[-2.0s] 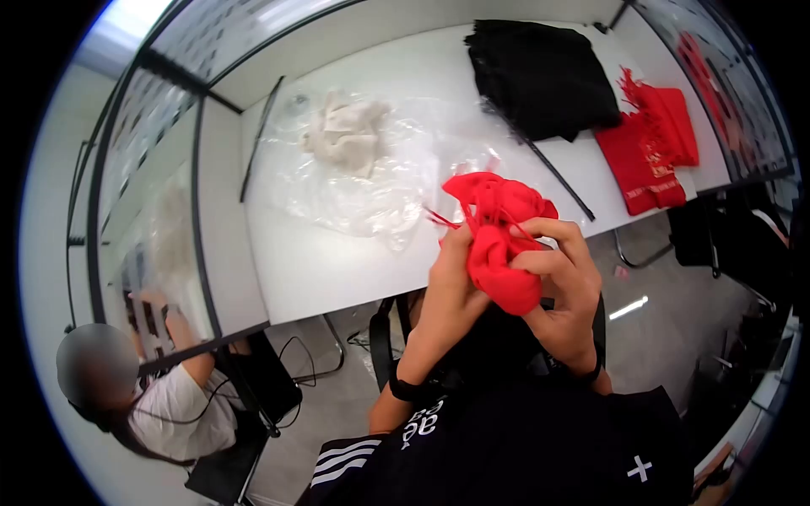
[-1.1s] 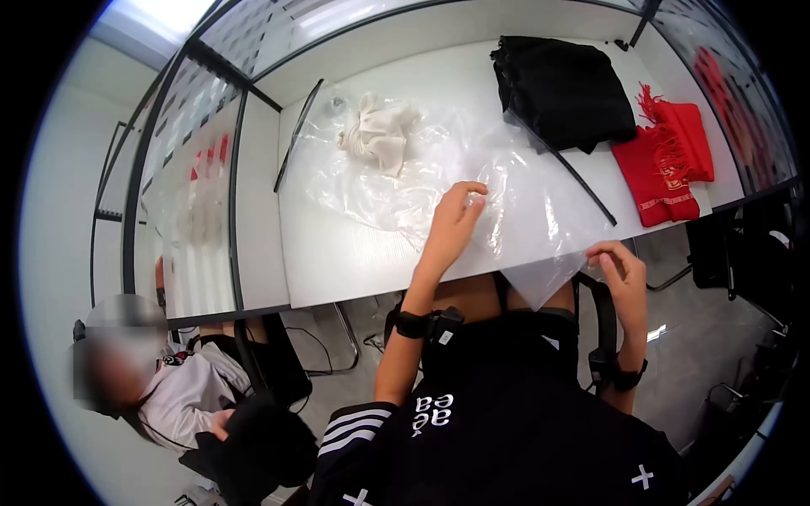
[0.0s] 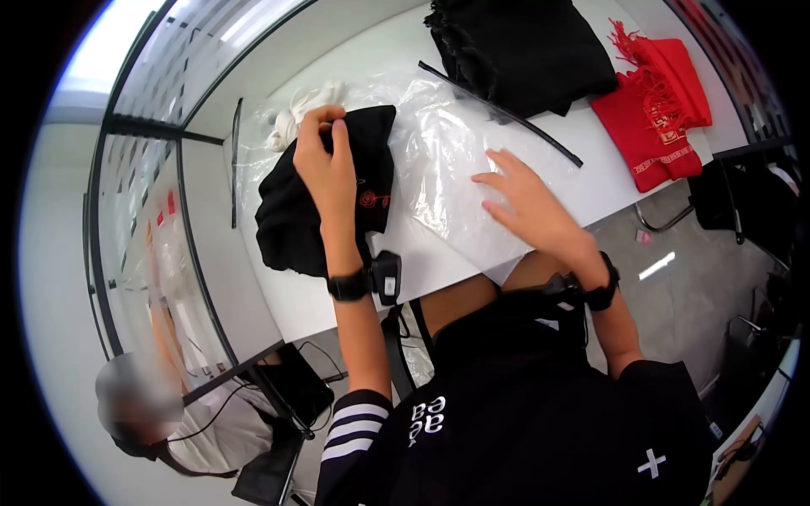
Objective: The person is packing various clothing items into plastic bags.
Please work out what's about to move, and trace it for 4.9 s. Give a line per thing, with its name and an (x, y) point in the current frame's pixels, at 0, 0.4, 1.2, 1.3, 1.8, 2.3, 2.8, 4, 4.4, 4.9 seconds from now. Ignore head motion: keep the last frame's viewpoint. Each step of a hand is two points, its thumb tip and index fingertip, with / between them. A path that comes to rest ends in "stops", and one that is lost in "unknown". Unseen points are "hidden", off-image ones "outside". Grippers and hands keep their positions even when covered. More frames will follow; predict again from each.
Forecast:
knotted red fringed scarf: hidden hidden (274, 276) (274, 276) (274, 276) (261, 257) (587, 125) hidden hidden hidden
clear plastic bag with black zip strip: (481, 177) (464, 183) stops
left hand: (338, 120)/(339, 113) (335, 111)/(347, 109) (333, 115)/(344, 113) (336, 115)/(346, 113) (338, 120)/(340, 113) (290, 270)/(256, 265) (474, 289)/(479, 260) (378, 113)/(371, 95) (379, 109)/(379, 99) (373, 105)/(381, 103)
right hand: (486, 196)/(477, 168) (365, 112)/(358, 127) (368, 111)/(358, 126) (368, 110)/(357, 124) (367, 109)/(356, 123) (370, 155)/(362, 166) (550, 196)/(545, 153) (400, 106)/(392, 104) (408, 113)/(393, 106) (408, 111)/(404, 107)

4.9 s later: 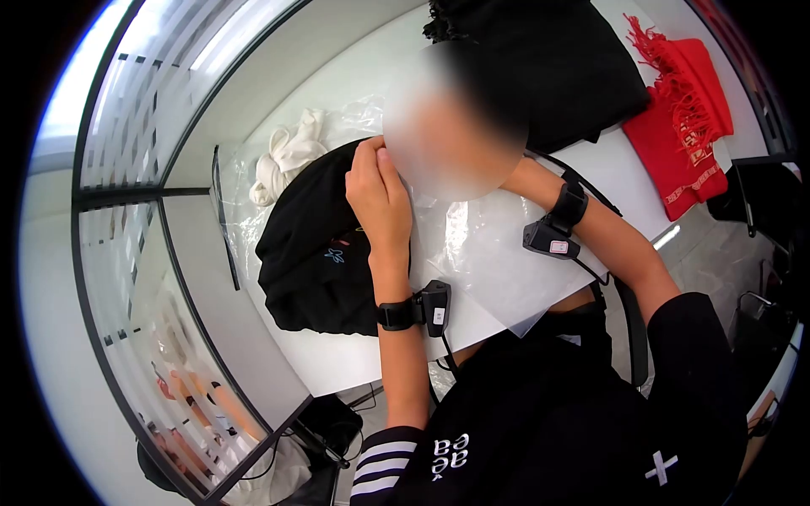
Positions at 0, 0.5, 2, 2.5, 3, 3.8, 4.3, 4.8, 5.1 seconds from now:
left hand: (381, 148)/(390, 142) (423, 154)/(406, 138) (460, 175)/(443, 169) (462, 177)/(445, 171) (455, 184)/(446, 170) (436, 170)/(436, 145) (444, 163)/(439, 153) (435, 156)/(428, 155) (454, 172)/(450, 162)
right hand: (422, 148)/(417, 143) (429, 123)/(423, 114) (435, 124)/(424, 126) (434, 123)/(424, 126) (433, 127)/(424, 129) (430, 129)/(425, 129) (435, 129)/(425, 130) (436, 125)/(425, 124) (431, 117)/(424, 123)

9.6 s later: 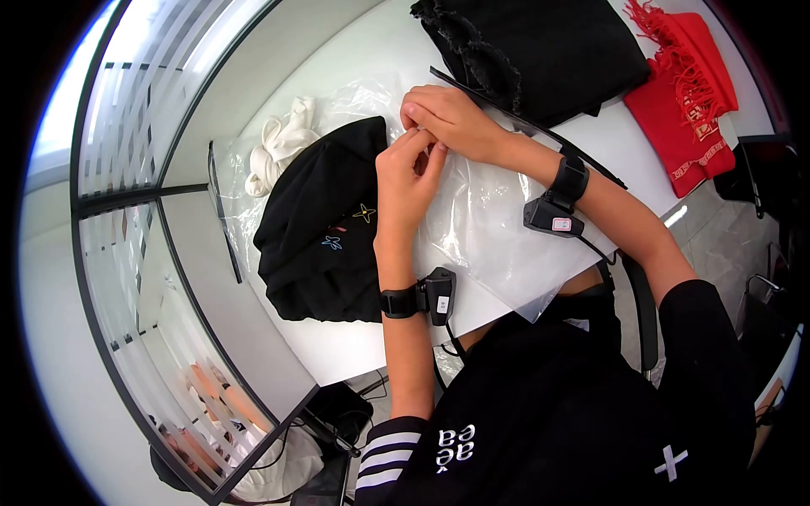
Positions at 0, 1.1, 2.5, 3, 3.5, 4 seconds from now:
clear plastic bag with black zip strip: (494, 215) (494, 215) (502, 246) (505, 252) (489, 237) (494, 230)
left hand: (444, 140)/(438, 136) (455, 155)/(439, 146) (415, 175)/(416, 173) (427, 213)/(421, 208) (404, 188)/(402, 182) (426, 163)/(419, 157)
right hand: (409, 104)/(416, 117) (409, 104)/(414, 117) (421, 188)/(415, 175) (445, 170)/(443, 165) (392, 180)/(396, 171) (429, 135)/(424, 141)

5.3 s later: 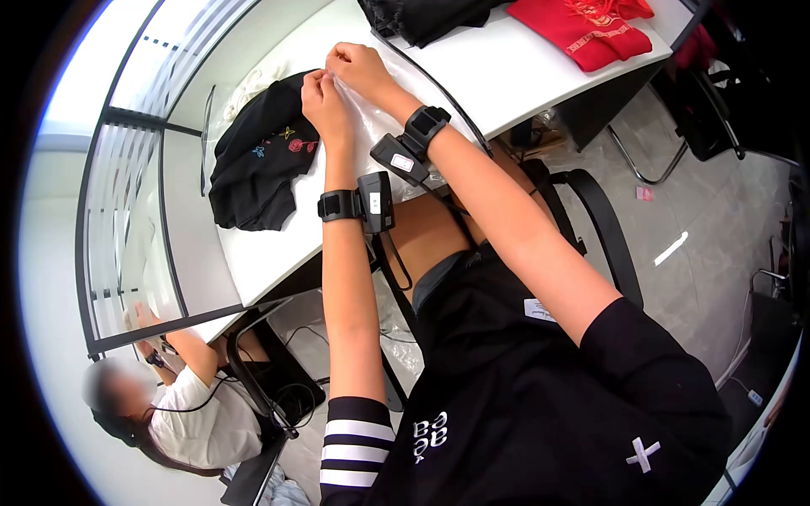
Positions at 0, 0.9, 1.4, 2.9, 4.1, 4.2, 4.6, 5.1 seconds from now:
left hand: (325, 71)/(329, 72) (311, 68)/(322, 71) (307, 79)/(311, 73) (317, 76)/(320, 78) (313, 80)/(319, 81) stops
right hand: (328, 58)/(328, 63) (322, 59)/(322, 60) (321, 72)/(323, 76) (315, 55)/(323, 74) (317, 63)/(311, 79) (321, 62)/(314, 78) (323, 63)/(315, 79) (314, 68)/(310, 78)

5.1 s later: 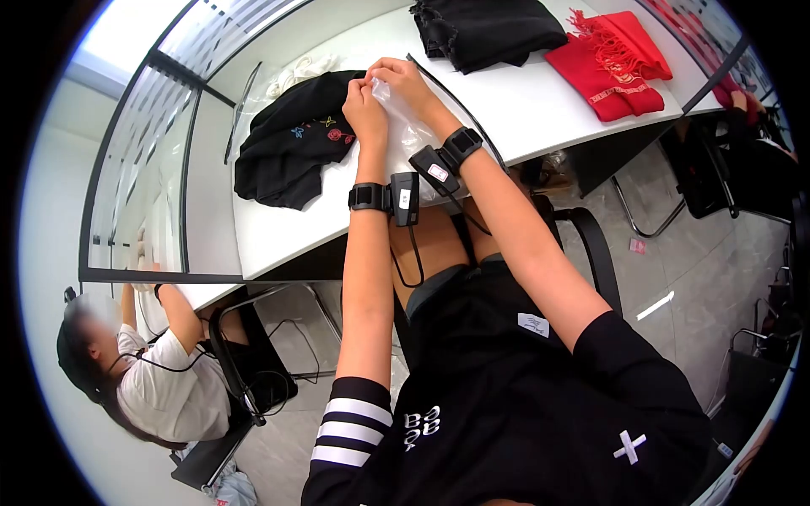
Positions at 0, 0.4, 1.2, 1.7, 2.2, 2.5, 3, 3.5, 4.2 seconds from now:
right hand: (372, 69)/(366, 76) (371, 73)/(366, 74) (388, 73)/(377, 77) (389, 62)/(375, 68) (389, 64)/(373, 68) (385, 66)/(370, 68) (376, 68)/(367, 68) (367, 66)/(361, 74) (355, 60)/(359, 57)

